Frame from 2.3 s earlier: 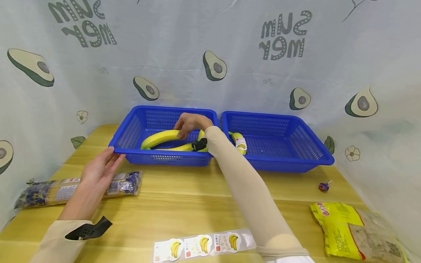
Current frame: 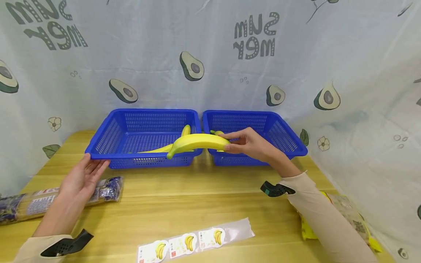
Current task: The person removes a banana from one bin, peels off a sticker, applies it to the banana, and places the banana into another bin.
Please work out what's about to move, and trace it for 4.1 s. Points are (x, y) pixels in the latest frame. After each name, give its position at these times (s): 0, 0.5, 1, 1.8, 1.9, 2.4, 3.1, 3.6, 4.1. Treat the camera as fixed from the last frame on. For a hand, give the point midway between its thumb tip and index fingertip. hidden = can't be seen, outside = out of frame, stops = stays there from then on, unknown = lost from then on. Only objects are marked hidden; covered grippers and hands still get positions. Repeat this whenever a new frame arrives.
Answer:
yellow banana: (199, 141) (206, 154) (211, 167) (210, 176) (209, 177) (206, 182) stops
sticker backing strip: (197, 241) (197, 241) (197, 241) (197, 241) (197, 241) (197, 241) (196, 247) (195, 234) (198, 219)
white banana label sticker: (211, 237) (211, 237) (211, 237) (211, 237) (211, 237) (211, 237) (210, 243) (211, 227) (211, 215)
right hand: (229, 142) (237, 158) (241, 171) (239, 181) (238, 182) (234, 186) (232, 190) (234, 190) (235, 185)

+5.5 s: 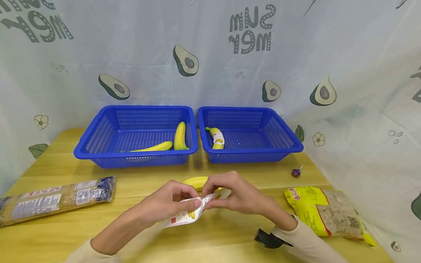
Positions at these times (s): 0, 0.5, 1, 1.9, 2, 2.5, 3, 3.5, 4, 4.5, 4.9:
sticker backing strip: (195, 212) (196, 210) (197, 207) (197, 221) (198, 223) (203, 226) stops
white banana label sticker: (209, 199) (207, 202) (210, 200) (214, 199) (216, 199) (219, 195) (208, 187) (204, 182) (202, 181) stops
left hand: (208, 208) (207, 207) (205, 206) (206, 221) (207, 223) (208, 226) (207, 193) (201, 184) (198, 184) stops
right hand: (211, 205) (215, 204) (220, 199) (223, 194) (222, 193) (221, 190) (213, 181) (212, 178) stops

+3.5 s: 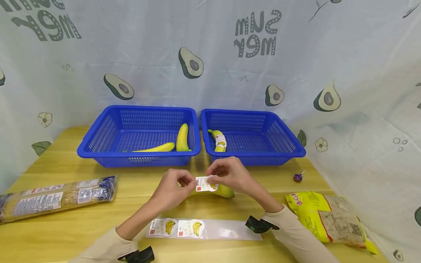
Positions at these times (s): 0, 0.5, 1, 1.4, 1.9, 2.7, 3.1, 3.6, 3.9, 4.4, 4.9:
yellow banana: (203, 186) (203, 186) (203, 186) (203, 186) (203, 186) (203, 185) (203, 187) (208, 190) (210, 190) (221, 190) (249, 177)
white banana label sticker: (207, 184) (205, 183) (204, 184) (203, 183) (203, 184) (203, 184) (204, 185) (208, 190) (210, 189) (221, 190) (247, 178)
left hand: (203, 186) (201, 185) (199, 187) (199, 186) (202, 186) (202, 188) (202, 189) (206, 188) (208, 187) (211, 178) (216, 169)
right hand: (215, 180) (218, 178) (216, 178) (215, 178) (214, 184) (214, 188) (216, 189) (214, 184) (215, 184) (225, 186) (252, 172)

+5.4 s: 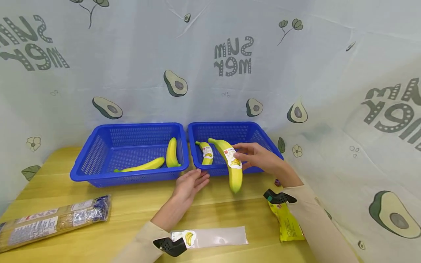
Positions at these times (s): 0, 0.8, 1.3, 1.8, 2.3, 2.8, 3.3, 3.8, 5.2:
yellow banana: (231, 158) (222, 140) (220, 139) (218, 144) (217, 148) stops
white banana label sticker: (232, 158) (222, 138) (220, 137) (218, 142) (217, 147) (218, 150) stops
left hand: (208, 172) (204, 166) (203, 165) (203, 164) (203, 165) (204, 165) (204, 165) (204, 166) (183, 189)
right hand: (240, 153) (230, 133) (227, 132) (225, 137) (225, 143) (226, 146) (226, 148) (226, 148) (215, 135)

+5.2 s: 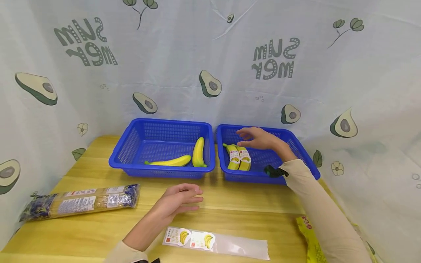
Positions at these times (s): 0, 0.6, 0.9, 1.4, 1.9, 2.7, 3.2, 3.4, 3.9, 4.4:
left hand: (207, 192) (179, 184) (165, 178) (145, 171) (133, 165) (120, 162) stops
right hand: (245, 140) (217, 143) (207, 144) (194, 148) (187, 147) (182, 149) (180, 152) (179, 152) (181, 157) (184, 162)

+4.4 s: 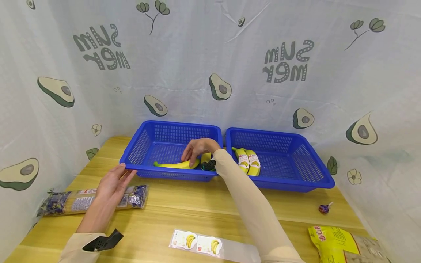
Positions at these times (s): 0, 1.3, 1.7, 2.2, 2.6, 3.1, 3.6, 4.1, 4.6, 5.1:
yellow banana: (178, 165) (189, 157) (200, 161) (210, 169) (219, 177) (226, 186) (231, 201) (232, 215) (230, 216) (228, 214)
left hand: (130, 163) (133, 164) (132, 165) (132, 164) (133, 164) (134, 165) (153, 174) (186, 199) (201, 229) (205, 243)
right hand: (192, 165) (207, 152) (219, 156) (231, 165) (241, 174) (248, 184) (256, 199) (255, 211) (252, 212) (249, 214)

